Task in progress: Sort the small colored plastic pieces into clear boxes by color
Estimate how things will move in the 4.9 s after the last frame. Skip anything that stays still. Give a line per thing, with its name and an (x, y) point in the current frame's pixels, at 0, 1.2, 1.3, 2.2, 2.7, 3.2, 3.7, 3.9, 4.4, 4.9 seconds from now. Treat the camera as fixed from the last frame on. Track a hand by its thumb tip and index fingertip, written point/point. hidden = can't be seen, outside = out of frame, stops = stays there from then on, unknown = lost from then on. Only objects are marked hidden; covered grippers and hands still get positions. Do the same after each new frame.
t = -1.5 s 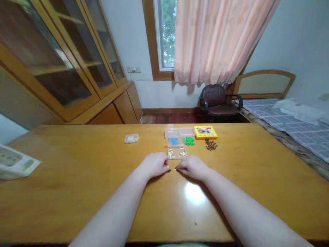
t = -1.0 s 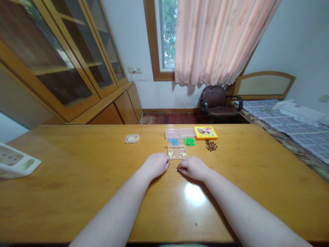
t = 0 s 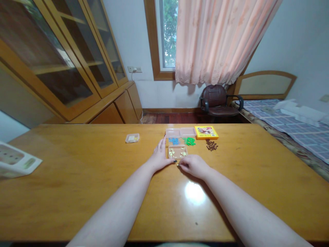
clear plastic box of pale yellow pieces: (178, 152) (179, 160) (179, 162) (178, 157) (178, 155) (178, 153) (178, 153) (178, 153) (178, 152) (180, 155)
left hand: (174, 160)/(165, 136) (170, 150)/(174, 144) (172, 151)/(175, 145) (170, 151)/(173, 150) (173, 155)/(177, 151) (174, 158)/(170, 140) (174, 158)/(171, 140) (173, 158)/(171, 140) (174, 158)/(171, 139) (178, 164)/(181, 155)
right hand: (181, 166)/(180, 167) (191, 148)/(185, 148) (189, 149)/(184, 150) (186, 153)/(182, 150) (184, 155)/(182, 153) (184, 157)/(184, 144) stops

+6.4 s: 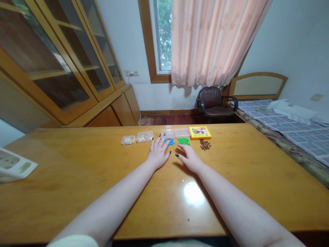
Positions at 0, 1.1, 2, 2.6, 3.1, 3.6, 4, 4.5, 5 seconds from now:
clear hinged plastic box: (168, 134) (171, 149) (171, 157) (172, 153) stops
pile of small blue plastic pieces: (170, 142) (175, 159) (170, 167) stops
left hand: (170, 152)/(170, 141) (177, 165)/(174, 149) (168, 167)/(167, 145) (171, 158)/(167, 142) (176, 160)/(171, 146) stops
right hand: (178, 155)/(177, 145) (181, 152)/(180, 145) (176, 165)/(174, 151) (177, 160)/(174, 150) (178, 162)/(174, 152) stops

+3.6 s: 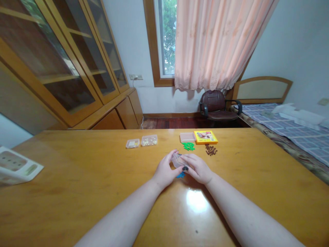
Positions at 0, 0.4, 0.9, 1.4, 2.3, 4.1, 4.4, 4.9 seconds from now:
clear hinged plastic box: (177, 161) (177, 161) (177, 160) (176, 160) (176, 160) (185, 164) (182, 159) (176, 154)
left hand: (183, 168)/(177, 151) (183, 168)/(177, 151) (183, 168)/(178, 151) (183, 167)/(177, 151) (182, 161)/(174, 152) (177, 172)/(180, 154) (175, 166)/(175, 150) (171, 162)/(169, 149)

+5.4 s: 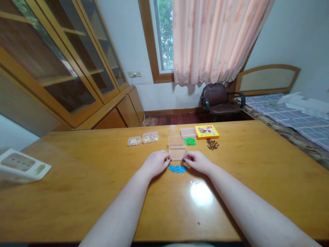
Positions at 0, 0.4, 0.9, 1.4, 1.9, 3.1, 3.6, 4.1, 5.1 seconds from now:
left hand: (169, 160)/(169, 162) (169, 166)/(170, 167) (168, 166)/(169, 166) (169, 156)/(170, 154) (172, 166)/(174, 165) (170, 161)/(170, 160) (167, 165)/(168, 165) (171, 155)/(171, 153) (176, 167)/(178, 166)
right hand: (185, 160)/(184, 162) (188, 166)/(186, 166) (186, 167)/(185, 167) (186, 167)/(184, 167) (186, 166)/(185, 166) stops

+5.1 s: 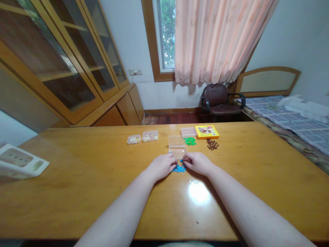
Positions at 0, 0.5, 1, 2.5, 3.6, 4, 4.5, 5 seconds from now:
left hand: (176, 166)/(177, 165) (174, 167)/(175, 166) (174, 162)/(174, 162) (173, 159)/(171, 160) (169, 165)/(169, 167) (171, 162)/(170, 164) (171, 164)/(173, 165) (172, 166)/(172, 167)
right hand: (185, 163)/(184, 162) (185, 161)/(184, 162) (185, 164)/(183, 165) (186, 160)/(188, 164) (186, 155)/(184, 156) (188, 152)/(184, 151) (185, 156)/(184, 160) (183, 164)/(176, 162)

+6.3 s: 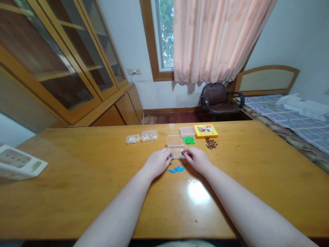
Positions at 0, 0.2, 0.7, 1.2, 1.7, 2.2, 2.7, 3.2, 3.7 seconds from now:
pile of small blue plastic pieces: (177, 169) (177, 169) (177, 168) (179, 165) (179, 164) (180, 163) (177, 163) stops
left hand: (171, 159)/(171, 158) (174, 166)/(170, 168) (172, 167)/(172, 169) (174, 171)/(178, 172) (175, 170)/(178, 172) (177, 169)/(179, 170) (173, 158)/(174, 158) (173, 167)/(173, 166) (172, 162)/(172, 162)
right hand: (184, 155)/(182, 155) (185, 155)/(183, 154) (184, 167)/(186, 172) (183, 165)/(185, 170) (186, 167)/(188, 173) (186, 167)/(185, 167) (183, 166)/(182, 166) stops

